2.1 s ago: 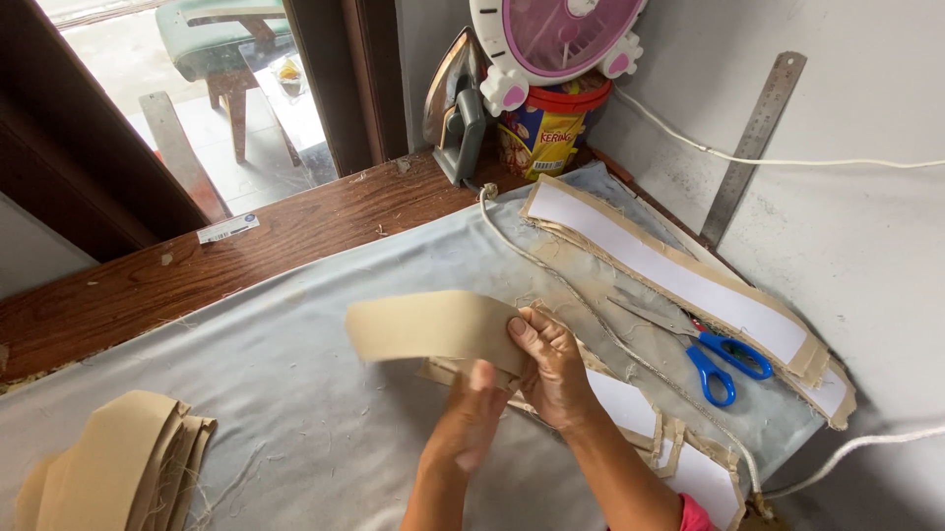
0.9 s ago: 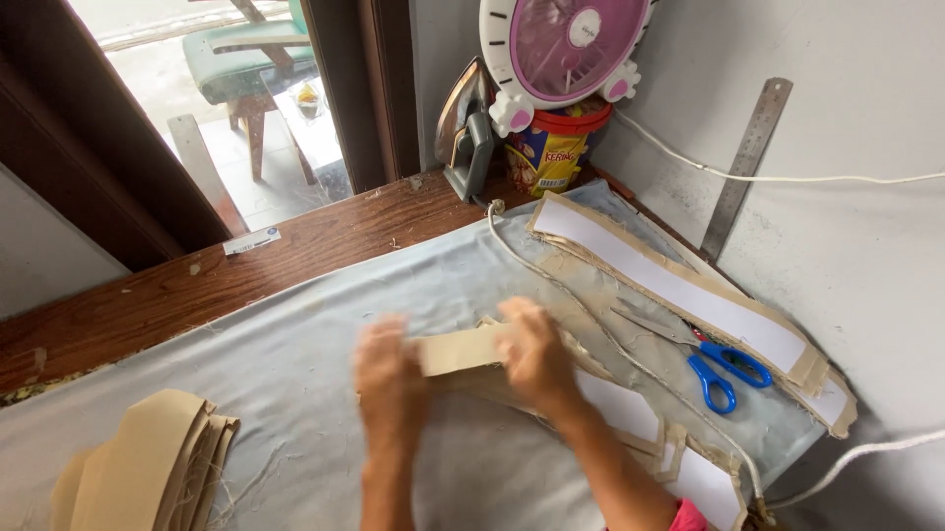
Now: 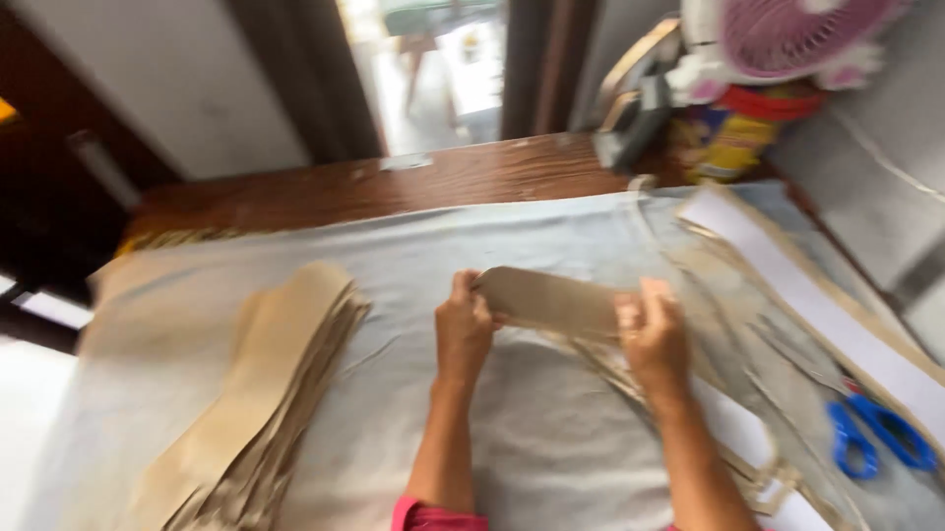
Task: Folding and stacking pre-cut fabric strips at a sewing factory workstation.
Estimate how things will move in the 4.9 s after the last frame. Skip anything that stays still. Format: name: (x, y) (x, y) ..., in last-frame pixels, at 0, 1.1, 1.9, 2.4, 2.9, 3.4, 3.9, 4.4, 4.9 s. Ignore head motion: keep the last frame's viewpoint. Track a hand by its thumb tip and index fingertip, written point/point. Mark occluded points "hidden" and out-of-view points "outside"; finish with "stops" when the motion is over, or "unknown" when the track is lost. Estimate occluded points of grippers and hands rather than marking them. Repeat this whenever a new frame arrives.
beige fabric strip with white lining: (561, 304) (248, 375) (219, 424) (312, 309) stops
beige fabric strip with white lining: (703, 404) (703, 404) (703, 404) (703, 404) (658, 356) (591, 351) (589, 341) (584, 352) (589, 346)
left hand: (474, 303)/(477, 284) (196, 415)/(168, 389) (285, 358)/(265, 321) (525, 328)/(528, 313) (559, 338)/(568, 357) (549, 288)/(546, 312) (546, 296)/(519, 268) (533, 280)/(514, 289) (558, 293)/(558, 319)
right hand: (625, 308)/(643, 284) (614, 309)/(622, 291) (609, 310)/(620, 291) (621, 314)/(627, 308) (615, 343)/(637, 335) (599, 322)/(595, 321) (596, 315)/(586, 304) (574, 329)/(564, 322) (593, 315)/(585, 308)

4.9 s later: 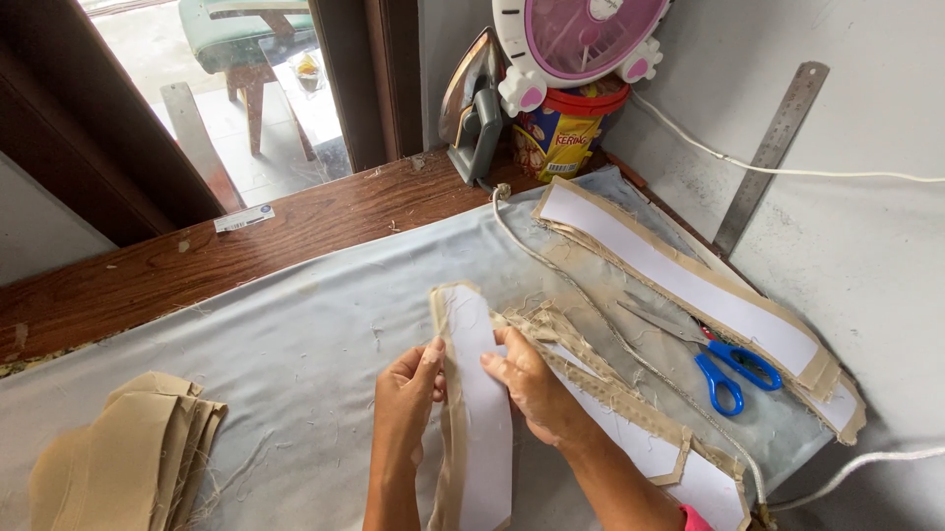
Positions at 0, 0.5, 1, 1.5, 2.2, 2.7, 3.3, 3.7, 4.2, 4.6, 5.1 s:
beige fabric strip with white lining: (475, 410) (479, 428) (475, 430) (461, 439) (484, 432) (498, 432) (501, 438) (491, 439) (500, 443) (508, 447) (480, 389)
left hand: (440, 340)/(448, 368) (477, 363)/(478, 339) (466, 343)/(472, 339) (462, 341)/(460, 346) (466, 356)/(458, 359) (460, 358)/(456, 354) (468, 355)/(456, 338) (435, 356)/(441, 356) (454, 357)/(474, 334) (473, 352)/(476, 343) (402, 330)/(426, 319)
right hand: (482, 352)/(474, 344) (488, 336)/(486, 336) (487, 346)/(474, 327) (482, 359)/(465, 350) (490, 340)/(496, 350) (484, 351)/(483, 340) (485, 371)/(475, 370) (503, 329)/(483, 342) (485, 366)/(506, 375) (480, 367)/(498, 369) (532, 352)/(499, 322)

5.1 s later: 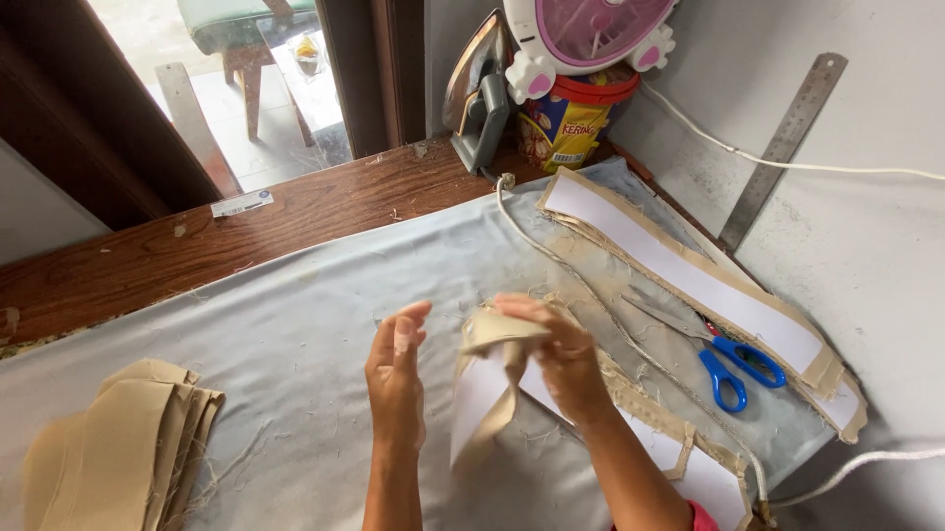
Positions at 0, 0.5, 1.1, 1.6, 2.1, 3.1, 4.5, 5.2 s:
beige fabric strip with white lining: (490, 383) (465, 450) (456, 413) (465, 306) (448, 374) (504, 409) (521, 411) (518, 421)
left hand: (405, 321)/(430, 311) (450, 339)/(440, 305) (443, 336)/(441, 318) (431, 357)/(429, 343) (424, 329)/(384, 291) (487, 349)/(503, 344) (510, 363)/(515, 338) (498, 361)/(509, 373)
right hand: (540, 345)/(506, 314) (503, 433)/(459, 447) (478, 387)/(440, 403) (534, 308)/(494, 314) (477, 417)/(449, 349) (516, 316)/(503, 330) (524, 311)/(511, 326) (506, 324)/(508, 348)

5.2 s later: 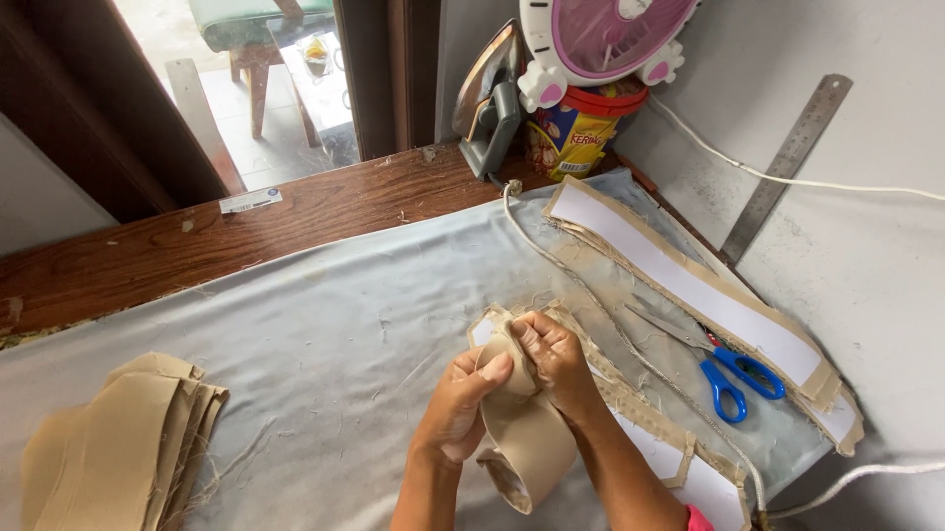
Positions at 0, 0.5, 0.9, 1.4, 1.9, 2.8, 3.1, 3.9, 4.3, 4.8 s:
beige fabric strip with white lining: (524, 420) (508, 372) (498, 365) (490, 365) (510, 398) (458, 315) (462, 309) (454, 312) (464, 314) (440, 317)
left hand: (507, 361)/(516, 373) (467, 333)/(477, 309) (445, 319)/(455, 297) (441, 318)/(458, 304) (457, 324)/(452, 318) (429, 321)/(415, 317) (457, 322)/(461, 335) (501, 346)/(505, 349) (508, 355)/(515, 351) (494, 330)/(505, 343)
right hand: (514, 325)/(515, 348) (525, 326)/(518, 314) (513, 331)/(509, 339) (524, 325)/(519, 328) (500, 348)/(484, 347) (503, 324)/(501, 347) (510, 318)/(493, 320) (510, 343)/(500, 316) (520, 336)/(507, 323) (516, 321)/(501, 321)

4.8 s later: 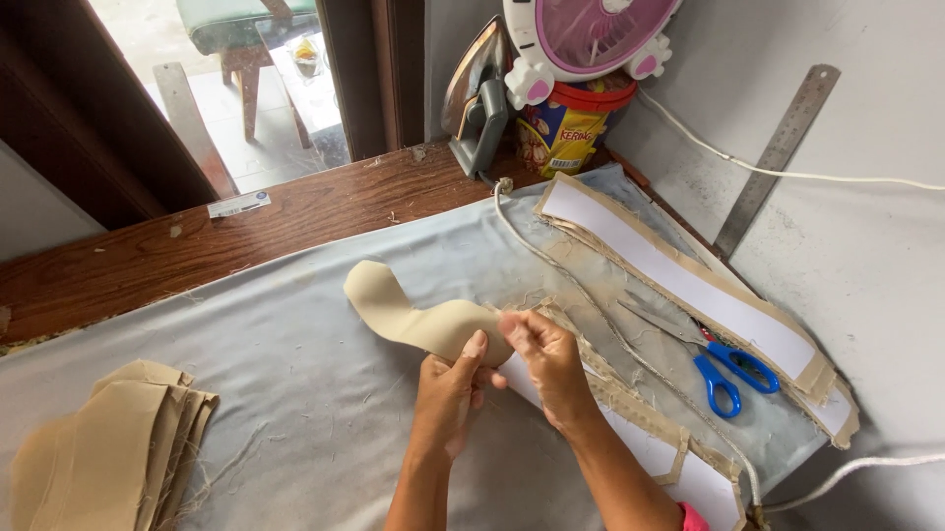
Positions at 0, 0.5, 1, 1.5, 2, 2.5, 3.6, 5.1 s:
beige fabric strip with white lining: (431, 322) (442, 310) (406, 330) (403, 332) (468, 352) (417, 352) (115, 451) (115, 451)
beige fabric strip with white lining: (598, 410) (598, 410) (598, 410) (598, 410) (598, 410) (598, 410) (583, 417) (359, 317)
left hand: (483, 334)/(495, 347) (478, 330)/(477, 345) (408, 322)/(408, 302) (361, 325)/(337, 307) (377, 340)/(384, 333) (271, 385)/(278, 362) unknown
right hand: (506, 324)/(492, 325) (518, 312)/(510, 315) (478, 382)/(482, 399) (512, 327)/(500, 328) (546, 308)/(538, 304) (536, 328)/(524, 325) (503, 348)/(514, 313) (496, 306)/(492, 292)

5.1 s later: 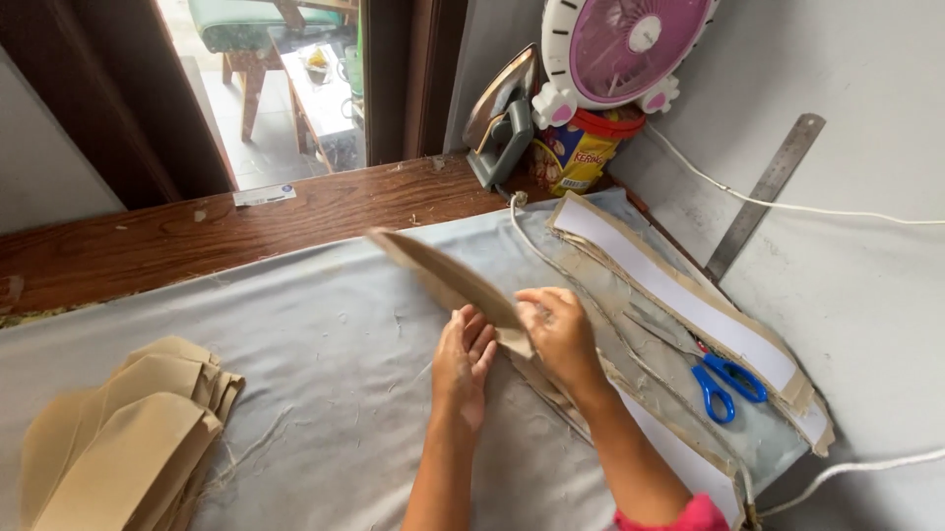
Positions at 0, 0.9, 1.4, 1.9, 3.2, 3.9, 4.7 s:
beige fabric strip with white lining: (465, 292) (514, 392) (527, 394) (514, 396) (524, 399) (509, 392) (462, 354)
left hand: (457, 316)/(472, 308) (479, 313)/(475, 305) (509, 329)/(510, 312) (490, 315)/(497, 316) (485, 337)/(482, 338) (462, 319)/(464, 313) (468, 332)/(462, 298)
right hand: (525, 311)/(520, 298) (496, 338)/(487, 327) (510, 301)/(503, 300) (508, 317)/(492, 296) (509, 306)/(520, 325) (501, 319)/(515, 323) (526, 299)/(507, 314)

